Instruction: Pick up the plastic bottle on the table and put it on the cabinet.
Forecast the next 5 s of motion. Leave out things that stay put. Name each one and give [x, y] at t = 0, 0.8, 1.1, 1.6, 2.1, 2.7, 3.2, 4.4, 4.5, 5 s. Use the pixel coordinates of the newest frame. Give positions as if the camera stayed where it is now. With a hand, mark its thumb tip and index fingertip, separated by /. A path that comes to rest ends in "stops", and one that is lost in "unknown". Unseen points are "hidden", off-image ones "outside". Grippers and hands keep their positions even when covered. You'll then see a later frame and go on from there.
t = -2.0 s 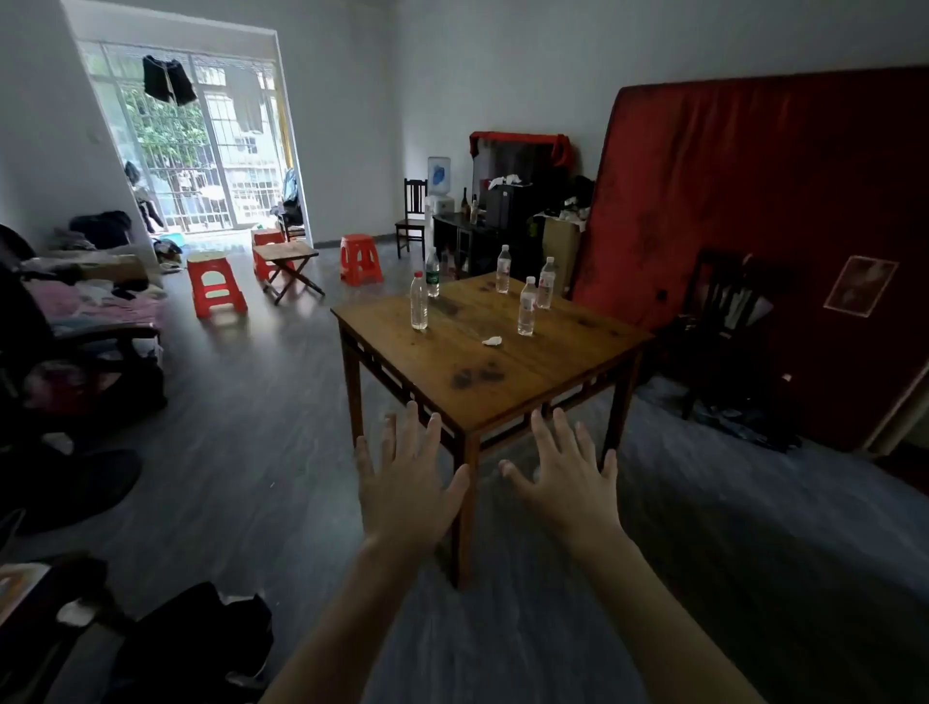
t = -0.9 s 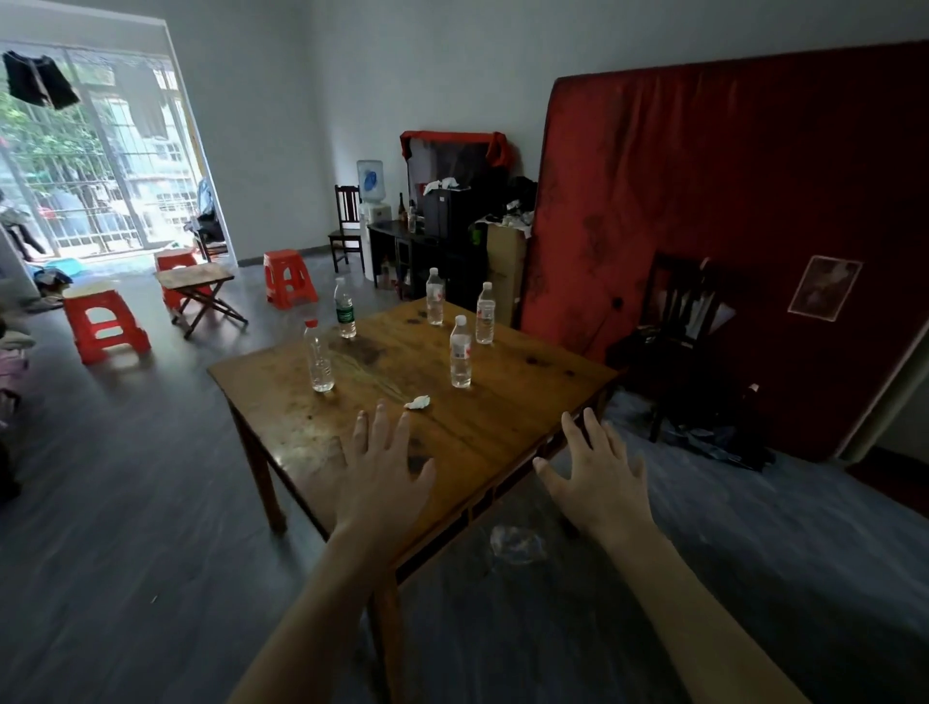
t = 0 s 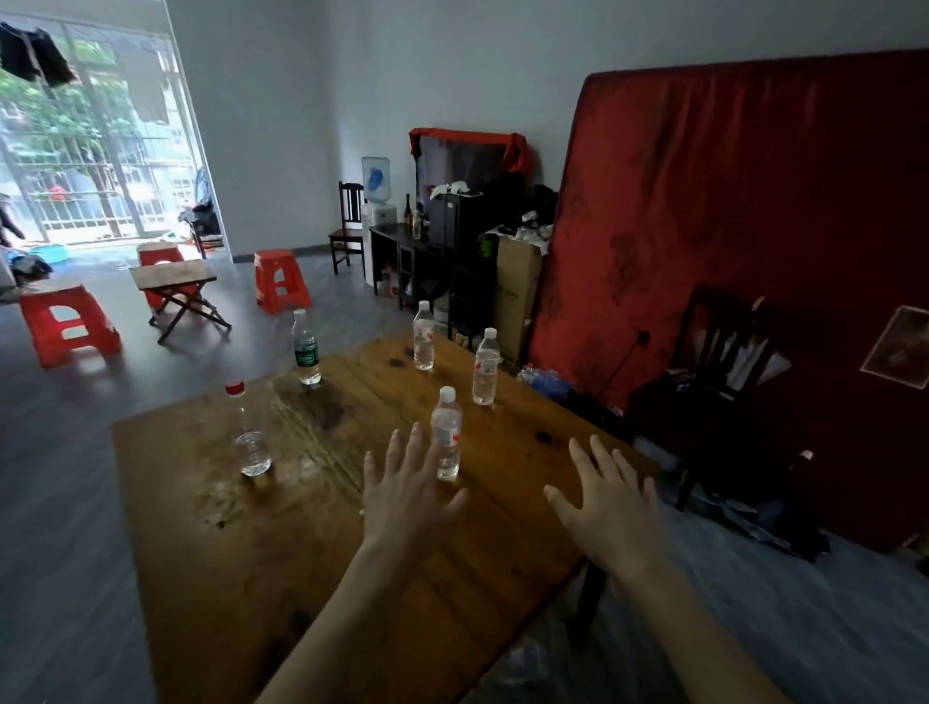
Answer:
clear plastic bottle with white cap and red label: [447, 435] [447, 435] [447, 435] [444, 433] [455, 403] [497, 364] [543, 361] [922, 385] [916, 377] [853, 314]
left hand: [471, 481]/[441, 422] [464, 410]/[429, 388] [450, 420]/[413, 401] [468, 433]/[425, 418] [472, 398]/[446, 382] [513, 360]/[490, 336] [558, 361]/[546, 331] outside outside [870, 316]/[863, 296]
right hand: [547, 480]/[576, 433] [499, 394]/[504, 366] [482, 405]/[481, 380] [486, 404]/[486, 382] [493, 407]/[494, 395] [507, 400]/[487, 419] [554, 396]/[533, 412] [923, 437]/[879, 439] [920, 425]/[888, 421] [855, 350]/[825, 355]

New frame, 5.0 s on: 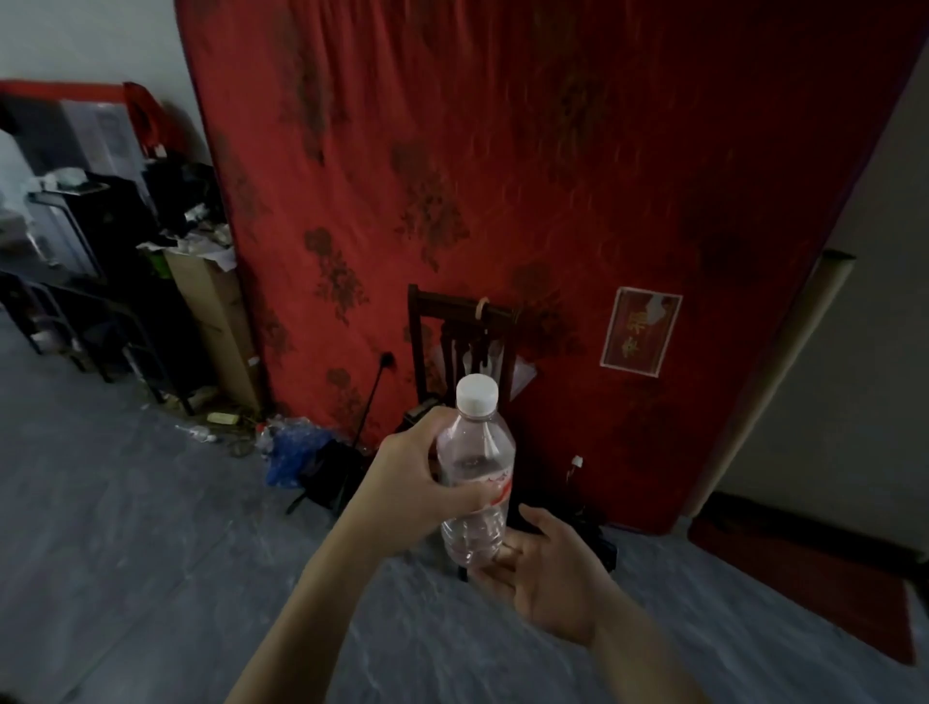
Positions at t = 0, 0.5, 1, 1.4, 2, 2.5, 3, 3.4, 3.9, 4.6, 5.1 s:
clear plastic bottle with white cap and red label: [475, 475] [403, 327] [282, 280] [128, 245] [64, 182] [21, 175] outside outside outside outside outside
left hand: [498, 489]/[483, 431] [416, 331]/[401, 302] [298, 278]/[262, 264] [141, 242]/[104, 229] [73, 181]/[50, 166] [30, 173]/[2, 165] outside outside outside outside outside
right hand: [514, 513]/[466, 539] [434, 375]/[405, 400] [312, 327]/[286, 359] [177, 288]/[154, 323] [111, 229]/[89, 253] [62, 215]/[45, 238] outside outside outside outside outside

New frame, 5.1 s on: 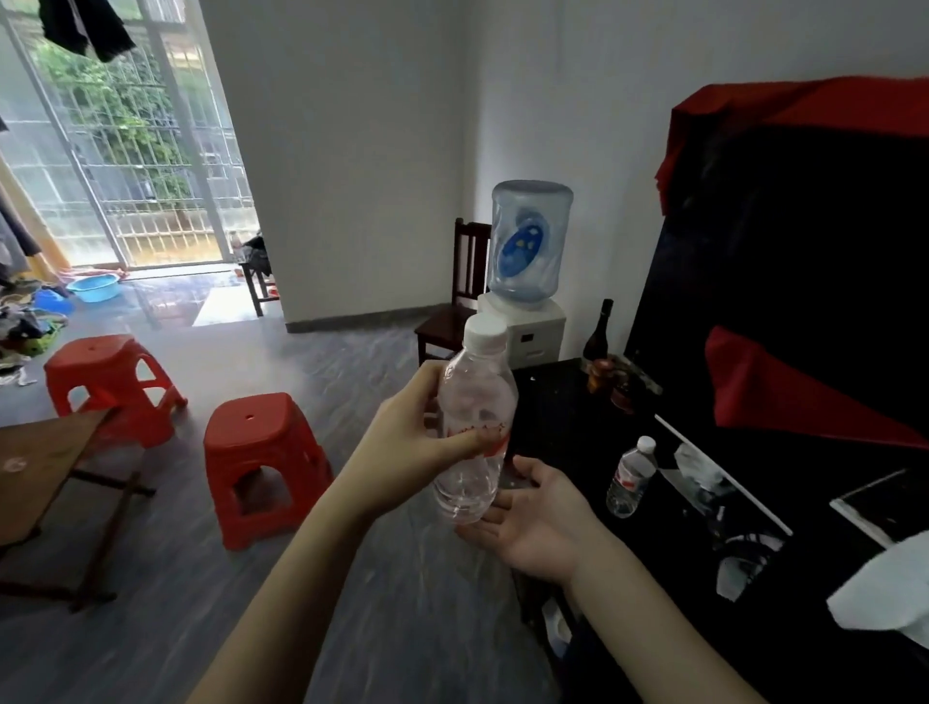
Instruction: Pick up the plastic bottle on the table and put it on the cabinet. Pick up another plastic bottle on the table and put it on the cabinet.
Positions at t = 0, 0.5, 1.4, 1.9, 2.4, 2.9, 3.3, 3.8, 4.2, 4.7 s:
clear plastic bottle with white cap and red label: [475, 422] [478, 302] [563, 283] [569, 376] [567, 430] [565, 449] [560, 451] stops
left hand: [503, 435]/[479, 372] [491, 298]/[481, 272] [557, 272]/[570, 259] [559, 360]/[586, 351] [558, 416]/[577, 411] [555, 435]/[575, 429] [553, 435]/[570, 432] [537, 418]/[575, 418] [603, 316]/[626, 298] [564, 256]/[606, 239]
right hand: [504, 460]/[458, 494] [497, 342]/[468, 361] [567, 318]/[544, 322] [576, 416]/[556, 411] [573, 458]/[560, 463] [569, 456]/[560, 459] [562, 458]/[558, 459] [587, 431]/[579, 441] [615, 329]/[639, 335] [604, 280]/[650, 258]

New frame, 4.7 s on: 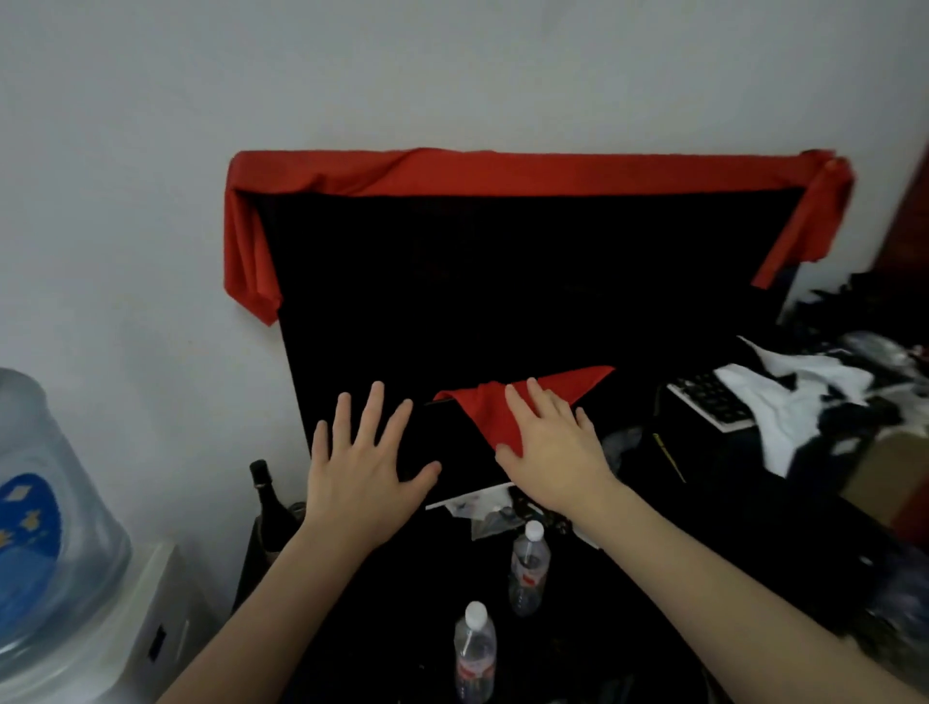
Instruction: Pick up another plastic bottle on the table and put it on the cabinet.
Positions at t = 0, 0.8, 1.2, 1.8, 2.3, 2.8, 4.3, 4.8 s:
left hand: [438, 462]/[407, 394] [723, 618]/[704, 507] unknown
right hand: [498, 440]/[510, 377] [813, 644]/[860, 546] unknown

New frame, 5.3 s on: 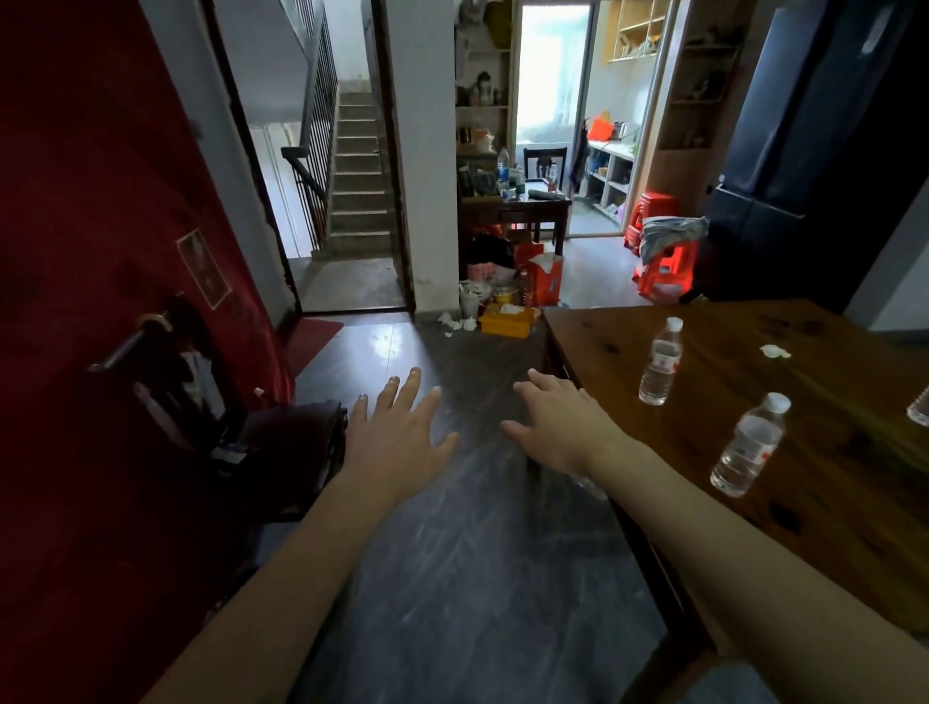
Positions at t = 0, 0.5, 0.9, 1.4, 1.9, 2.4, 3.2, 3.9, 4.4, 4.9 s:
clear plastic bottle with white cap and red label: [660, 363] [660, 363] [660, 363] [660, 363] [660, 363] [660, 363] [666, 364] [690, 313] [707, 302] [720, 284]
left hand: [457, 427]/[437, 377] [476, 291]/[465, 265] [508, 268]/[502, 248] [559, 243]/[564, 228] [653, 282]/[670, 271] [670, 315]/[680, 299] [662, 370]/[672, 351] [683, 315]/[707, 298] [695, 306]/[735, 281] [703, 289]/[745, 267]
right hand: [501, 421]/[514, 376] [505, 301]/[515, 282] [527, 284]/[542, 272] [567, 249]/[586, 241] [674, 287]/[709, 286] [692, 317]/[728, 319] [666, 368]/[695, 377] [697, 381]/[672, 379] [719, 379]/[682, 359] [735, 363]/[698, 353]

